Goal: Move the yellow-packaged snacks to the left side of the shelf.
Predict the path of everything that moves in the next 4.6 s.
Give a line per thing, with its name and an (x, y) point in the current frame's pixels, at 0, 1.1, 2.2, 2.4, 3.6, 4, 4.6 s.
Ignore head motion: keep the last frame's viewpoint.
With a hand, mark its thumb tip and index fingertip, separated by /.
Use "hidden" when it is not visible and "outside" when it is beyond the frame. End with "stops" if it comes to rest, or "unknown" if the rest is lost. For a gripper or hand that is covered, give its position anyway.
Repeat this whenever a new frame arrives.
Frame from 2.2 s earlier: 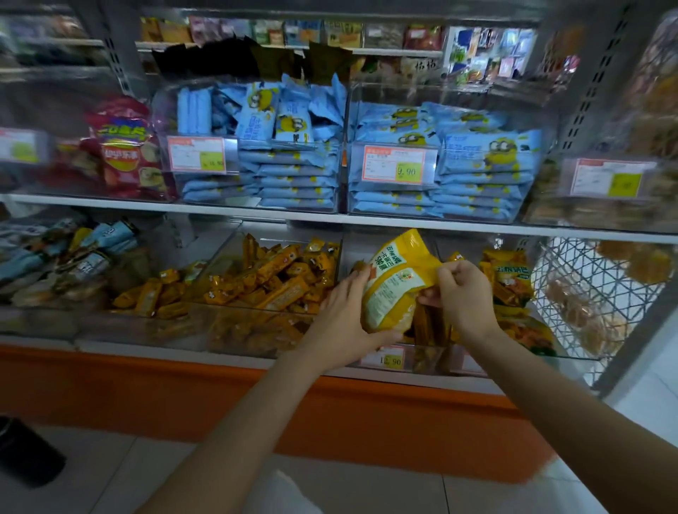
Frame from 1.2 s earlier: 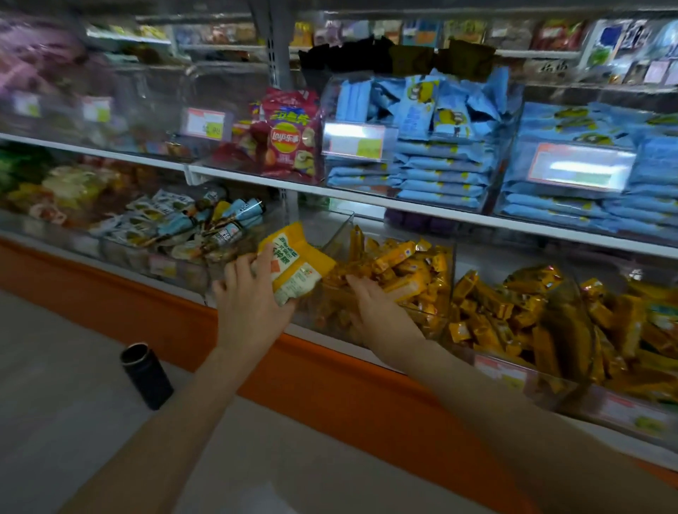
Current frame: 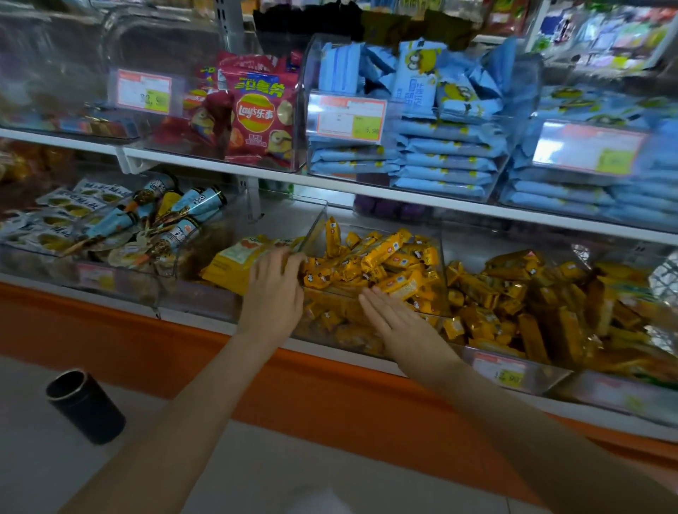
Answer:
yellow and green rice cracker bag: (636, 355) (641, 363) (510, 291) (360, 258) (249, 230) stops
left hand: (291, 287)/(297, 262) (575, 328)/(593, 307) (532, 308)/(482, 255) (379, 268)/(331, 233) (463, 296)/(459, 279) (590, 322)/(591, 299) (592, 328)/(583, 306)
right hand: (410, 337)/(367, 295) (643, 345)/(641, 350) (577, 289)/(590, 290) (440, 302)/(437, 267) (500, 350)/(483, 322) (625, 326)/(648, 308) (574, 323)/(591, 308)

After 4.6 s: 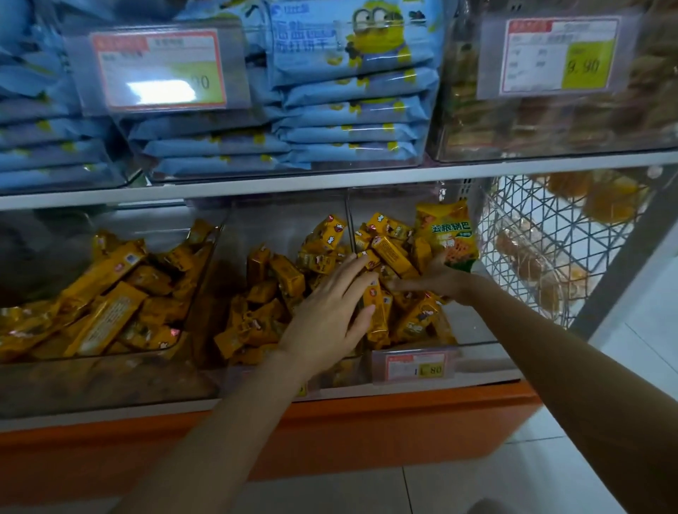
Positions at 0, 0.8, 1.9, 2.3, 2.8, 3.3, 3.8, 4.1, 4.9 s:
yellow and green rice cracker bag: (447, 235) (448, 232) (456, 226) (409, 300) (122, 319) outside (6, 241) (13, 238) outside
left hand: (373, 300)/(376, 271) (373, 302)/(375, 270) (375, 303)/(374, 269) (360, 288)/(364, 259) (104, 314)/(54, 287) outside outside outside outside
right hand: (383, 288)/(424, 257) (418, 261)/(429, 276) (455, 234)/(487, 215) (427, 285)/(433, 278) (84, 436)/(172, 277) outside outside/(46, 230) (37, 238)/(57, 226) outside

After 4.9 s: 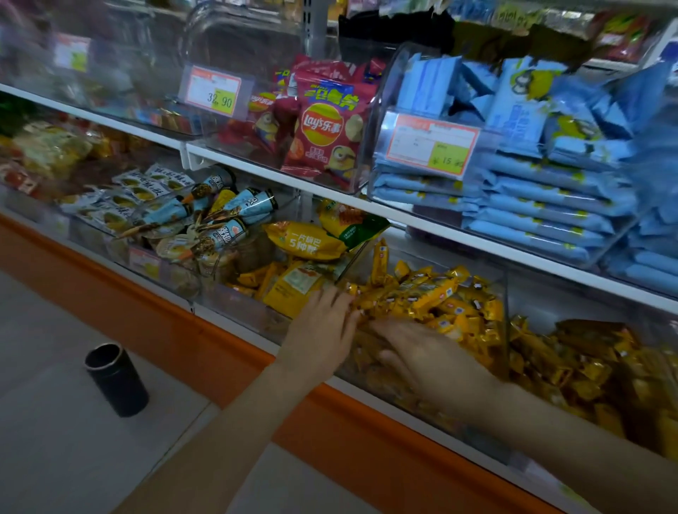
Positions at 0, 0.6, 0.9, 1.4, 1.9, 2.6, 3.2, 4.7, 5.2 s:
handful of yellow snack bars: (257, 280) (257, 280) (257, 280) (257, 280) (287, 268) (282, 266) (249, 243) (412, 262) (431, 265)
left hand: (358, 308)/(352, 304) (241, 306)/(239, 300) (240, 310)/(245, 295) (260, 283)/(250, 286) (286, 298)/(267, 265) (290, 287)/(280, 260) (257, 267)/(240, 224) (423, 271)/(406, 233) (465, 308)/(445, 305)
right hand: (375, 345)/(363, 311) (270, 261)/(264, 254) (256, 296)/(249, 269) (299, 269)/(288, 268) (318, 262)/(309, 261) (301, 301)/(302, 269) (301, 292)/(312, 237) (459, 332)/(462, 303) (495, 359)/(468, 331)

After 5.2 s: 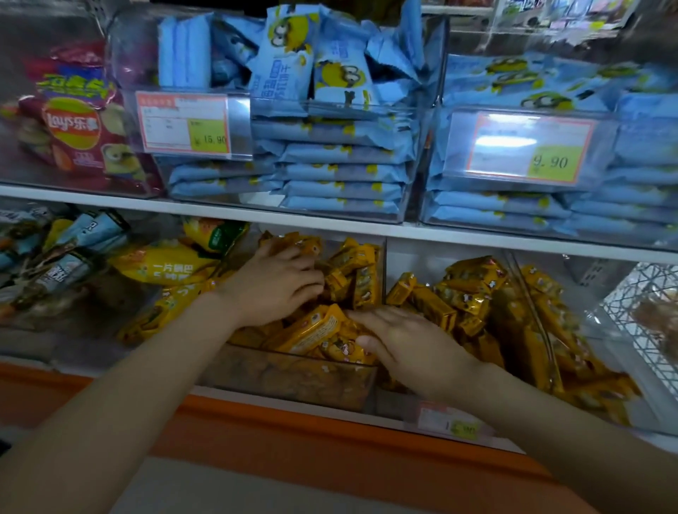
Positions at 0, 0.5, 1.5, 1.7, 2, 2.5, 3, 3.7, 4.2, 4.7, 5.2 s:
handful of yellow snack bars: (297, 249) (288, 264) (288, 264) (288, 264) (288, 264) (288, 264) hidden hidden hidden hidden hidden
bunch of yellow snack bars: hidden hidden hidden hidden hidden hidden (334, 317) (287, 287) (246, 275) (229, 279) (224, 285)
left hand: (327, 288)/(323, 286) (226, 308)/(245, 274) (532, 345)/(526, 317) (560, 344)/(558, 315) (561, 344)/(548, 328) (524, 340)/(526, 316) (354, 343)/(338, 285) (279, 322)/(278, 262) (256, 297)/(235, 246) (240, 293)/(210, 250) (243, 297)/(204, 261)
right hand: (353, 335)/(341, 309) (361, 292)/(358, 265) (578, 348)/(599, 317) (535, 360)/(531, 299) (540, 353)/(524, 327) (579, 324)/(554, 296) (348, 348)/(329, 280) (356, 296)/(323, 260) (343, 281)/(310, 272) (284, 274)/(300, 275) (281, 279)/(290, 270)

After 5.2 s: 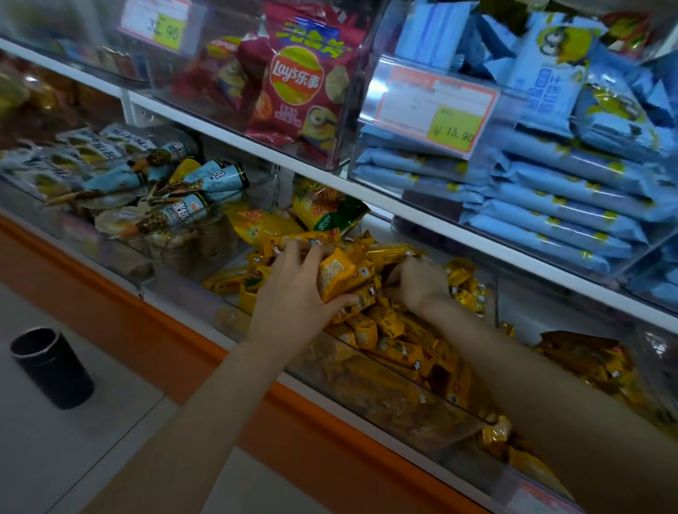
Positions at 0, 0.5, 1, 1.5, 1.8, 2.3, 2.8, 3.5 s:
bunch of yellow snack bars: (341, 276) (359, 279) (364, 284) (361, 283) (366, 286) (365, 291) (385, 307) hidden
long yellow snack bar: hidden hidden hidden (423, 277) (468, 301) (455, 337) hidden hidden
left hand: (358, 295)/(328, 245) (365, 278)/(344, 253) (368, 284)/(361, 252) (364, 294)/(360, 253) (371, 300)/(363, 247) (362, 314)/(364, 264) (403, 347)/(378, 267) (275, 312)/(271, 283)
right hand: (377, 286)/(384, 278) (379, 289)/(390, 278) (379, 298)/(378, 277) (424, 267)/(438, 270) (469, 296)/(494, 302) (466, 366)/(472, 341) (391, 321)/(386, 250) (302, 273)/(299, 232)

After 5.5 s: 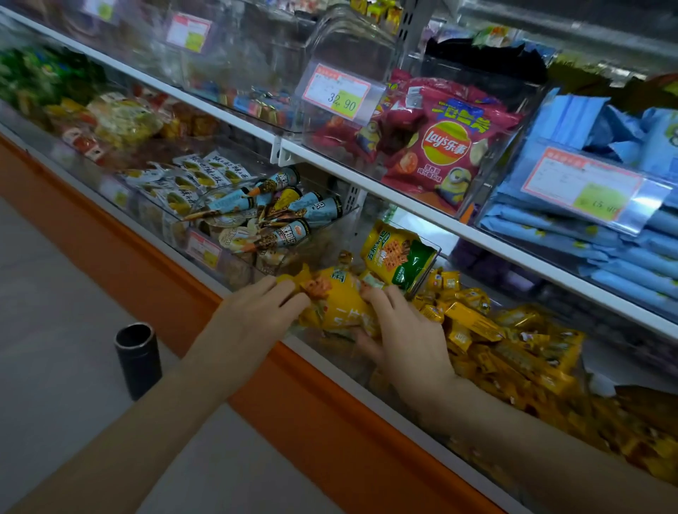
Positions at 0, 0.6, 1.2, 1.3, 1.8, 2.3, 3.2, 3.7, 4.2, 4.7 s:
yellow snack bag with white label: hidden (365, 301) (388, 303) (388, 303) (388, 303) hidden hidden hidden hidden hidden
yellow and green rice cracker bag: (334, 299) (346, 239) (332, 270) (332, 276) (332, 276) hidden hidden hidden hidden hidden
left hand: (279, 300)/(300, 301) (319, 274)/(340, 280) (374, 309)/(369, 301) (441, 329)/(430, 321) (603, 452)/(563, 424) outside outside outside outside outside
right hand: (347, 340)/(360, 299) (383, 288)/(375, 271) (473, 366)/(466, 312) (508, 394)/(489, 344) outside outside outside outside outside outside

